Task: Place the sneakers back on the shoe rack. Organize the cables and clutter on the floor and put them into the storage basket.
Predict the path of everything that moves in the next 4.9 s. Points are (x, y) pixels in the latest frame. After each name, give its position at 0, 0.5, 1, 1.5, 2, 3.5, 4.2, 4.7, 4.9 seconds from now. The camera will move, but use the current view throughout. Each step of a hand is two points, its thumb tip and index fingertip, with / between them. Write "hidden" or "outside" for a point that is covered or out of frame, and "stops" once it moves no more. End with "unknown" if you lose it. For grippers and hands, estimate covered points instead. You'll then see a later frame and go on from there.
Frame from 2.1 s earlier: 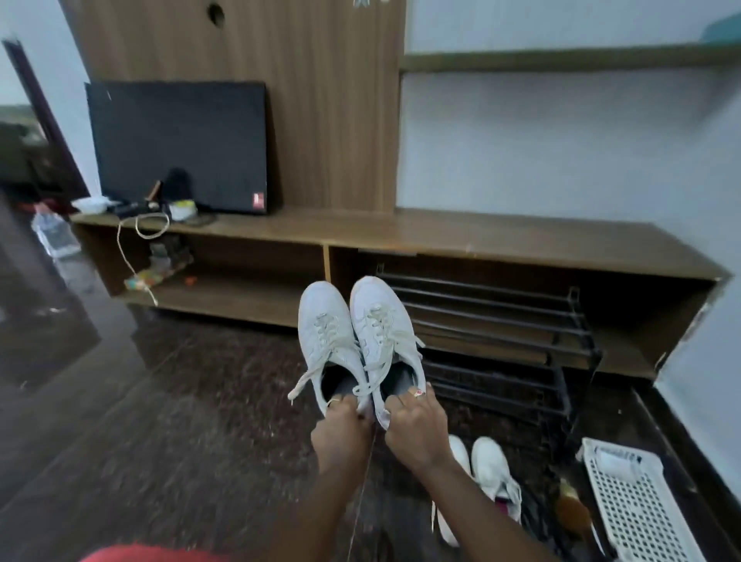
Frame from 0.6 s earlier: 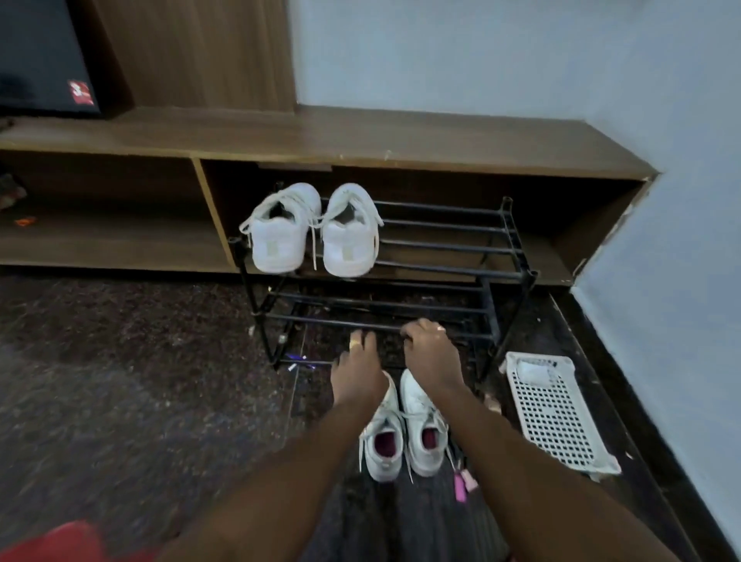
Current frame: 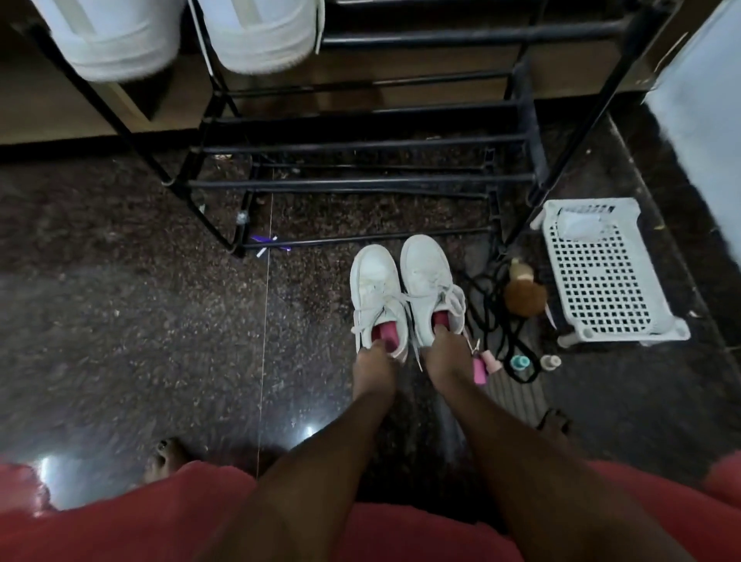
white sneaker with pink trim: (377, 301) (364, 339) (406, 131) outside outside outside stops
white sneaker with pink trim: (432, 290) (429, 331) (631, 110) outside outside stops
black cable: (484, 311) (484, 311) (484, 311) (484, 311) (484, 311) (561, 154) hidden outside (738, 115)
left hand: (394, 362)/(386, 352) (391, 412)/(377, 399) (446, 304)/(425, 292) outside outside (540, 166)/(558, 146) outside/(726, 54) outside outside
right hand: (433, 347)/(434, 338) (433, 395)/(437, 387) (494, 356)/(559, 357) outside outside (547, 146)/(540, 164) unknown

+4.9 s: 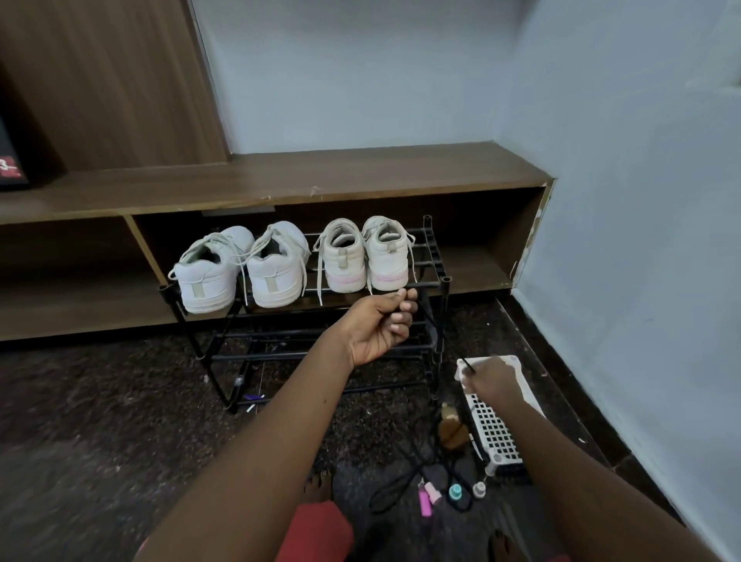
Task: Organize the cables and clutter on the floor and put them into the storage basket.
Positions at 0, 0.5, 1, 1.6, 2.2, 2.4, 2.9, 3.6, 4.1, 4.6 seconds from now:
black cable: (438, 333) (402, 348) (422, 332) (415, 361) (407, 404) (412, 377) (414, 384) (415, 367) (416, 387) (425, 411)
left hand: (406, 295)/(414, 297) (391, 301)/(409, 302) (415, 328)/(424, 344) (410, 347)/(421, 369) (415, 381)/(426, 396) (403, 349)/(415, 371) (401, 347)/(421, 393) (408, 344)/(416, 368) (409, 351)/(427, 395) (410, 386)/(421, 386)
right hand: (473, 373)/(465, 378) (401, 379)/(401, 390) (426, 306)/(419, 306) (407, 346)/(413, 344) (409, 370)/(408, 372) (412, 358)/(407, 362) (408, 357)/(408, 357) (417, 351)/(415, 352) (417, 353)/(418, 357) (426, 397)/(415, 388)

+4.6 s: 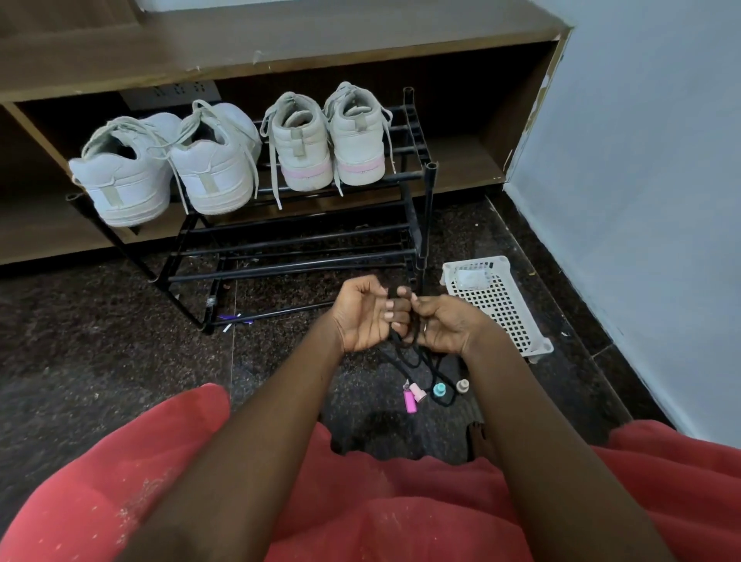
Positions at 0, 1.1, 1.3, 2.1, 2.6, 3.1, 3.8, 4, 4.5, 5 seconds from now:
black cable: (406, 321) (499, 301) stops
black cable: (437, 374) (437, 374) (437, 374) (437, 374) (437, 374) (389, 331) (415, 174) (402, 144) (390, 201) (391, 241)
left hand: (389, 295)/(401, 294) (498, 299)/(482, 299) (495, 291)/(487, 291) (424, 289)/(425, 293) (372, 358)/(379, 350) (385, 340)/(387, 325) (341, 45)/(366, 38) (406, 146)/(423, 153) (384, 160)/(408, 158) (381, 225)/(410, 223)
right hand: (408, 306)/(394, 297) (508, 299)/(510, 301) (515, 292)/(513, 295) (477, 300)/(468, 291) (406, 357)/(403, 361) (392, 323)/(389, 321) (410, 188)/(417, 203) (404, 161)/(401, 169) (395, 248)/(389, 260) (396, 239)/(393, 240)

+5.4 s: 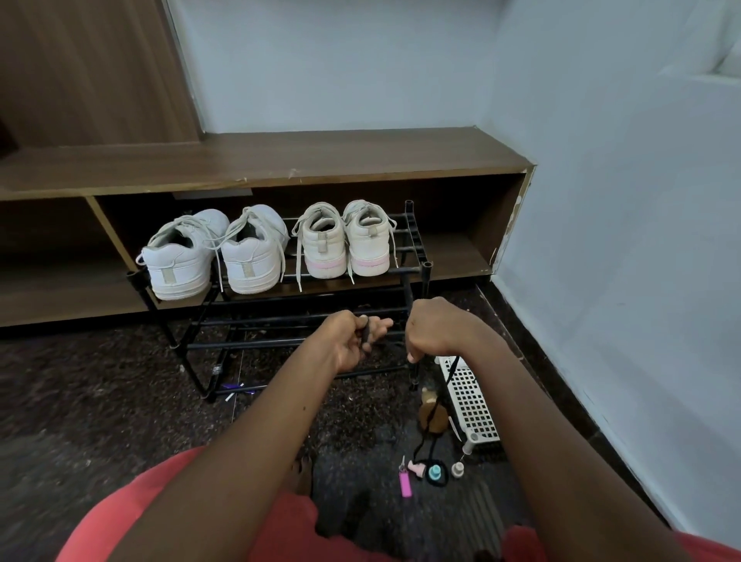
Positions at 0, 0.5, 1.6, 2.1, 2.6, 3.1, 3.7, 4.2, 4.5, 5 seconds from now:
black cable: (370, 333) (394, 321) (386, 319) (407, 320) (388, 335) (395, 337) (408, 328) (401, 341) (422, 357) (423, 366)
left hand: (364, 322)/(382, 319) (390, 309)/(407, 320) (363, 281)/(397, 294) (396, 284)/(429, 324) (377, 301)/(405, 318) (380, 303)/(403, 316) (402, 305)/(416, 329) (400, 307)/(422, 331) (437, 354)/(446, 350) (419, 335)/(427, 352)
right hand: (403, 359)/(405, 345) (396, 307)/(396, 303) (394, 352)/(397, 367) (405, 304)/(408, 297) (397, 361)/(405, 366) (402, 355)/(401, 373) (414, 306)/(417, 308) (407, 348)/(407, 351) (416, 329)/(420, 327) (428, 348)/(415, 339)

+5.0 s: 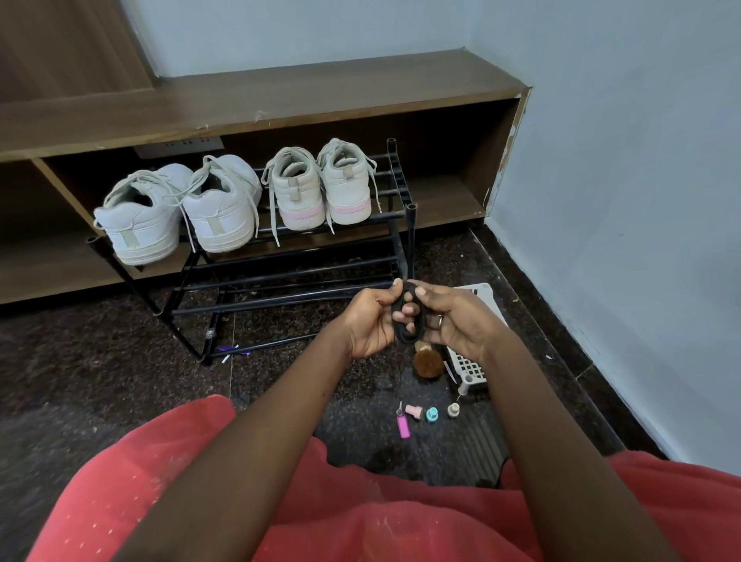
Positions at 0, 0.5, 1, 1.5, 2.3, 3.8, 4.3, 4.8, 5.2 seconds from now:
black cable: (409, 313) (421, 345) (466, 351) (462, 327) stops
small pale pink toy cup: (413, 411) (413, 411) (413, 411) (413, 411) (413, 411) (493, 345) stops
small teal toy cup: (432, 415) (432, 415) (432, 415) (432, 415) (432, 415) (505, 349) stops
small cream toy cup: (453, 410) (453, 410) (453, 410) (453, 410) (453, 410) (453, 410) (453, 410) (452, 372) (474, 367)
left hand: (403, 281)/(411, 298) (418, 319)/(427, 328) (459, 346)/(458, 341) (450, 322)/(455, 315) (422, 346)/(428, 340) (492, 352)/(490, 339) (424, 402)/(418, 397) (449, 380)/(449, 368) (492, 363)/(495, 353)
right hand: (413, 294)/(399, 286) (423, 333)/(416, 331) (471, 348)/(470, 345) (467, 325)/(472, 325) (462, 349)/(457, 349) (516, 349)/(514, 343) (449, 420)/(455, 407) (454, 379)/(455, 371) (509, 354)/(509, 353)

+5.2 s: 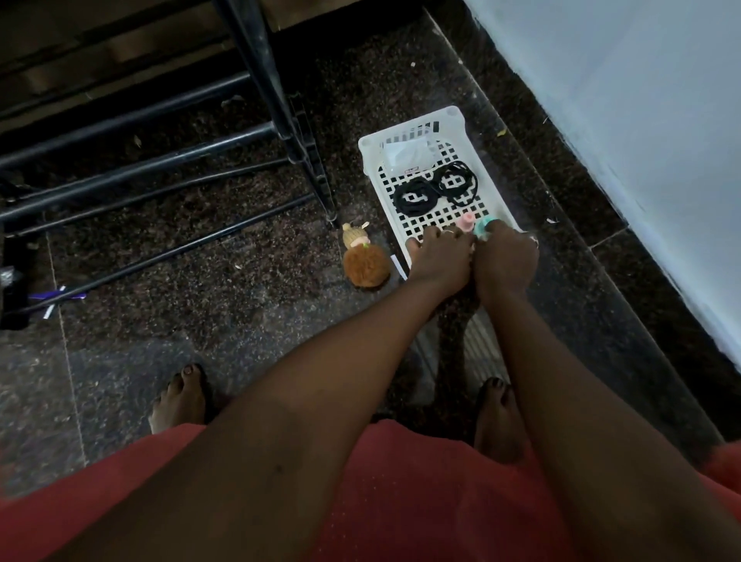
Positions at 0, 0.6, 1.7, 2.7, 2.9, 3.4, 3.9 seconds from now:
small cream toy cup: (435, 268) (484, 243) stops
bright pink keychain: (332, 366) (332, 366) (455, 251) (460, 258) hidden hidden hidden
brown pom-pom doll keychain: (365, 260) (365, 260) (365, 260) (374, 236) (407, 227) (427, 239) (425, 243)
left hand: (464, 254)/(470, 234) (333, 362)/(317, 354) (443, 241)/(439, 244) (368, 255)/(376, 255) (408, 246)/(413, 245) (414, 249)/(417, 246) (394, 242)/(392, 222)
right hand: (492, 234)/(492, 230) (349, 350)/(357, 352) (469, 236)/(482, 232) (381, 248)/(383, 236) (432, 229)/(421, 217) (447, 241)/(449, 237) (438, 249)/(442, 240)

